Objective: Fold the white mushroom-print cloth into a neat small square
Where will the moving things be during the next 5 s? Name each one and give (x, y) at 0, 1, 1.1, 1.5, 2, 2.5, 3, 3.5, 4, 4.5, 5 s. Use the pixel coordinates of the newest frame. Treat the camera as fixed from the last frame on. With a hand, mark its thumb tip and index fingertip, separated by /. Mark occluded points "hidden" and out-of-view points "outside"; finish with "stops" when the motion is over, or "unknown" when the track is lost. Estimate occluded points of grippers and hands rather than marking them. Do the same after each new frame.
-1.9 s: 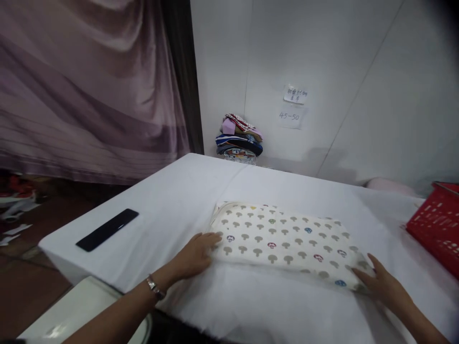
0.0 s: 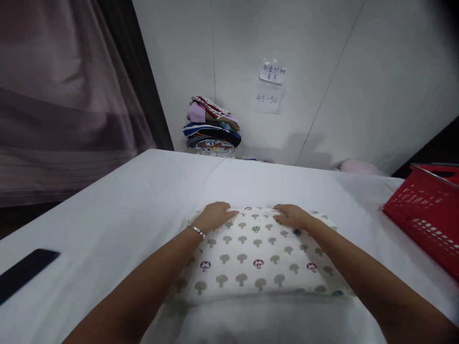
white mushroom-print cloth: (257, 250) (263, 252) (263, 253) (261, 252) (259, 251) (263, 251) (271, 255) (270, 258) (257, 252) stops
left hand: (237, 212)/(231, 213) (240, 209)/(230, 217) (240, 210)/(229, 217) (234, 210)/(228, 214) (210, 218)/(210, 212) (179, 263)/(171, 250) (179, 272)/(173, 270) (172, 280)/(166, 276) (188, 238)/(181, 236) (188, 230)/(184, 228) (201, 219)/(191, 219)
right hand: (277, 217)/(273, 209) (296, 215)/(300, 216) (298, 215)/(302, 216) (297, 208)/(301, 213) (323, 222)/(326, 212) (350, 260)/(352, 251) (349, 263)/(352, 254) (350, 264)/(351, 255) (338, 241)/(341, 233) (333, 236)/(338, 229) (326, 223)/(334, 216)

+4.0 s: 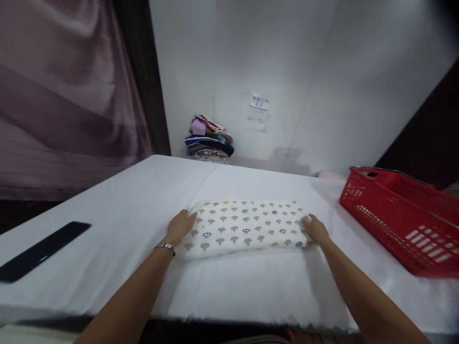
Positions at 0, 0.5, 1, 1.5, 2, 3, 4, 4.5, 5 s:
left hand: (196, 213)/(189, 214) (196, 208)/(191, 210) (204, 201)/(196, 204) (203, 200)/(197, 207) (201, 200)/(196, 208) (222, 199)/(217, 202) (238, 200)/(235, 202) (238, 199)/(234, 203) (246, 211)/(247, 202)
right hand: (303, 218)/(307, 214) (301, 216)/(305, 212) (297, 208)/(304, 204) (294, 205)/(298, 205) (293, 205)/(296, 208) (288, 199)/(290, 200) (274, 204)/(277, 202) (276, 202)/(279, 203) (261, 214)/(258, 203)

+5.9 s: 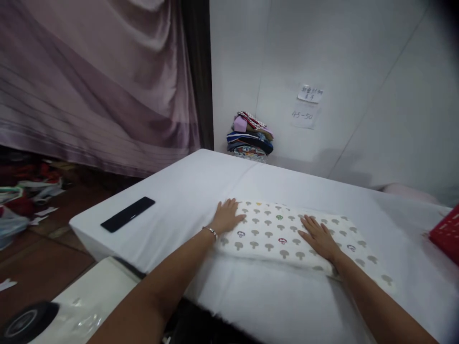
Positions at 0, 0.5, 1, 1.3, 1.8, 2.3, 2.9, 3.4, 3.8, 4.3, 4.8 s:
white mushroom-print cloth: (285, 235) (286, 236) (292, 240) (291, 242) (291, 241) (296, 243) (277, 231) stops
left hand: (248, 216)/(243, 204) (227, 207)/(228, 207) (218, 245)/(212, 245) (216, 245)/(211, 247) (212, 243)/(209, 248) (220, 229)/(216, 227) (221, 223)/(217, 224) (221, 224)/(216, 223) (222, 221)/(218, 221) (245, 212)/(242, 201) (232, 205)/(223, 206)
right hand: (300, 233)/(300, 220) (292, 236)/(291, 225) (288, 250)/(284, 242) (287, 253)/(284, 246) (287, 252)/(284, 245) (286, 250)/(282, 245) (362, 260)/(355, 250) (377, 270)/(373, 268) (376, 270)/(374, 270) (346, 230)/(351, 237) (346, 238)/(355, 241)

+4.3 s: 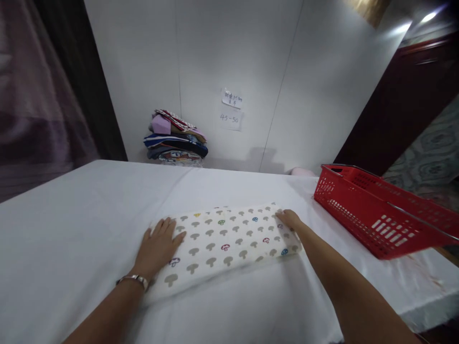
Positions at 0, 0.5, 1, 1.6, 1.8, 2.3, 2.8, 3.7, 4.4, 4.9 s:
white mushroom-print cloth: (225, 240) (224, 241) (228, 242) (227, 225) (229, 225) (228, 224) (218, 244) (210, 231) (214, 233) (219, 235)
left hand: (181, 235)/(176, 222) (160, 233)/(147, 239) (162, 232)/(149, 240) unknown
right hand: (276, 214)/(281, 218) (277, 221)/(283, 220) (282, 222)/(279, 224) (272, 237)/(266, 236) (274, 237)/(268, 240) (267, 260)/(260, 257) (249, 315)/(239, 308) (272, 249)/(268, 252) (278, 246)/(275, 253) (270, 250)/(272, 257)

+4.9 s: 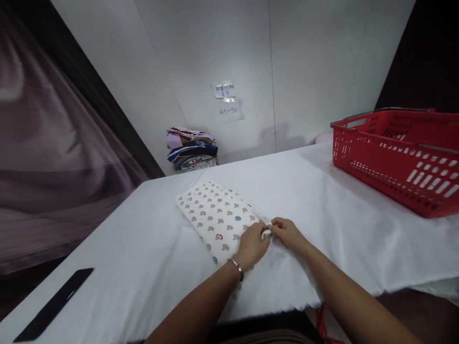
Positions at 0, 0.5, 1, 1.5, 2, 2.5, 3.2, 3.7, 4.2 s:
white mushroom-print cloth: (219, 220) (221, 220) (218, 217) (223, 223) (227, 227) (223, 223) (219, 219) (218, 223) (223, 227)
left hand: (267, 235)/(268, 231) (250, 205)/(249, 214) (251, 207)/(250, 211) (243, 209)/(252, 207) (249, 208)/(252, 208) (249, 209)/(253, 200) (239, 268)/(239, 268) (236, 287)/(245, 280) (205, 242)/(202, 238)
right hand: (267, 226)/(272, 231) (267, 230)/(268, 233) (269, 228)/(269, 232) (270, 227)/(269, 229) (271, 225)/(267, 219) (272, 223)/(271, 220) (274, 224)/(275, 225) (272, 224)/(274, 227) (268, 226)/(269, 223)

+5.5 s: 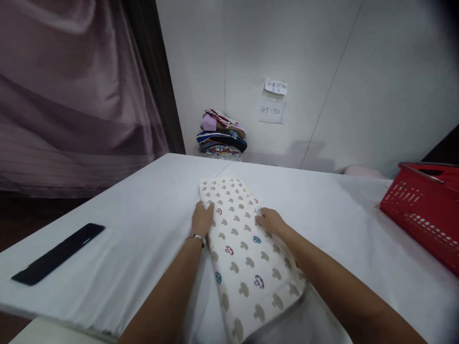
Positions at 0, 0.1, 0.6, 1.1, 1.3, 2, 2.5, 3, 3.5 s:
left hand: (213, 203)/(202, 201) (211, 202)/(202, 201) (208, 204)/(201, 201) (212, 204)/(202, 200) (211, 205)/(202, 202) (207, 186)/(202, 180) (221, 200)/(216, 190) (231, 233)/(233, 223) (238, 308)/(245, 278)
right hand: (257, 217)/(260, 217) (256, 215)/(258, 215) (254, 206)/(255, 204) (254, 202)/(257, 202) (253, 203)/(257, 206) (252, 203)/(254, 206) (252, 201)/(254, 205) (264, 237)/(261, 223) (283, 260)/(277, 244)

